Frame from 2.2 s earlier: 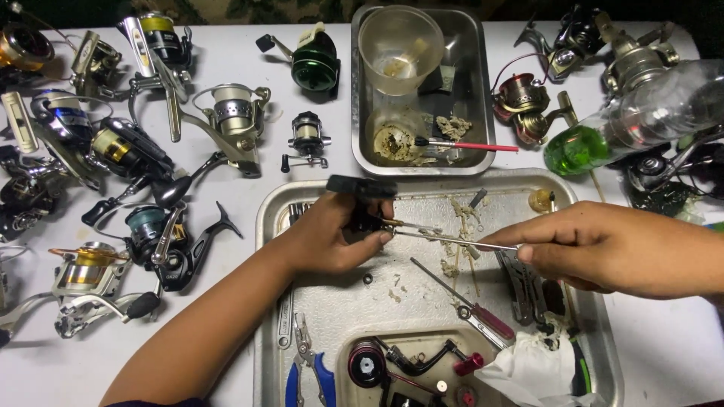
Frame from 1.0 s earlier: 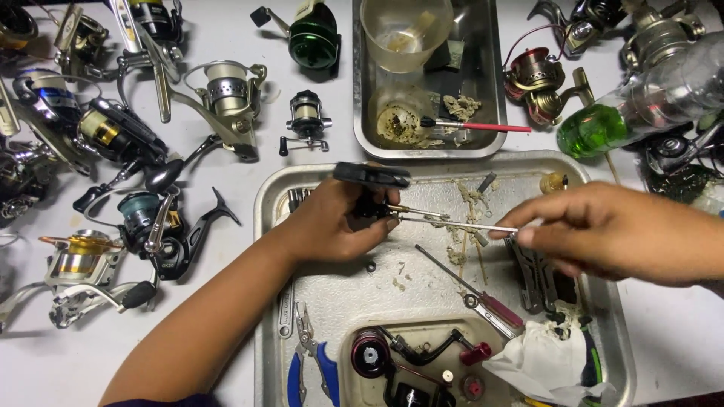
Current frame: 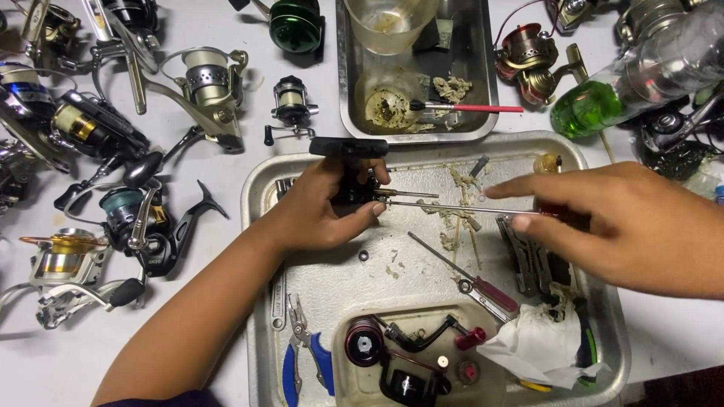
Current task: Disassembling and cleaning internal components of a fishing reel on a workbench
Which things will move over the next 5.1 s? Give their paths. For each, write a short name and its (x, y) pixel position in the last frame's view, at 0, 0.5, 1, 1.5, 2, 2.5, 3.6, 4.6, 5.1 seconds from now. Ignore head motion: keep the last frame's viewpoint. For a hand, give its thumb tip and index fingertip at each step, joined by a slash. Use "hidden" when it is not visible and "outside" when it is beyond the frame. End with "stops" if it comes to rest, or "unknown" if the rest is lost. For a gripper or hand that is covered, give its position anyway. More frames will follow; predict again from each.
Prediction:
black fishing reel body: (353, 184) (350, 178) (351, 178) (349, 177) (349, 177) (355, 179) (369, 201) hidden hidden
long red-handled screwdriver: (486, 210) (485, 200) (486, 199) (488, 196) (493, 199) (512, 186) (498, 228) stops
stained white tissue: (536, 344) (536, 344) (536, 344) (536, 344) (536, 344) (536, 344) (537, 341) (401, 192) (435, 187)
left hand: (380, 209)/(385, 179) (377, 200)/(380, 170) (378, 201)/(379, 172) (376, 199)/(374, 169) (377, 199)/(378, 170) (388, 202)/(381, 161) (391, 224)/(387, 154) (415, 185)/(418, 116) (397, 175)/(408, 140)
right hand: (519, 224)/(489, 199) (550, 198)/(553, 217) (540, 217)/(538, 189) (543, 215)/(539, 186) (551, 217)/(543, 188) (560, 197)/(558, 171) (551, 341)/(532, 334) (426, 185)/(409, 189) (465, 187)/(462, 163)

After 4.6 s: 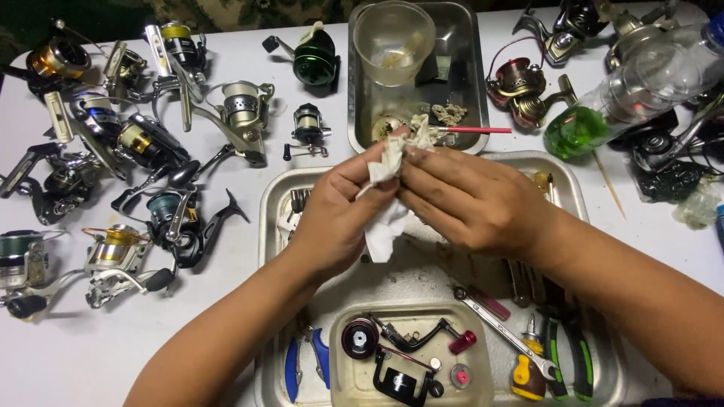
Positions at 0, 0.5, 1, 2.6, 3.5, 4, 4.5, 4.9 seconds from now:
stained white tissue: (387, 192) (413, 186) (394, 202) (424, 149) (499, 310) (504, 290) stops
left hand: (397, 184)/(405, 133) (383, 177)/(395, 151) (369, 194)/(395, 150) (412, 163)/(413, 130) (35, 276)/(21, 242) unknown
right hand: (411, 189)/(396, 191) (441, 188)/(437, 169) (409, 202)/(408, 200) (417, 155)/(423, 140) (522, 307)/(485, 297) (563, 279)/(513, 240) (509, 268)/(466, 214) (518, 195)/(472, 104)

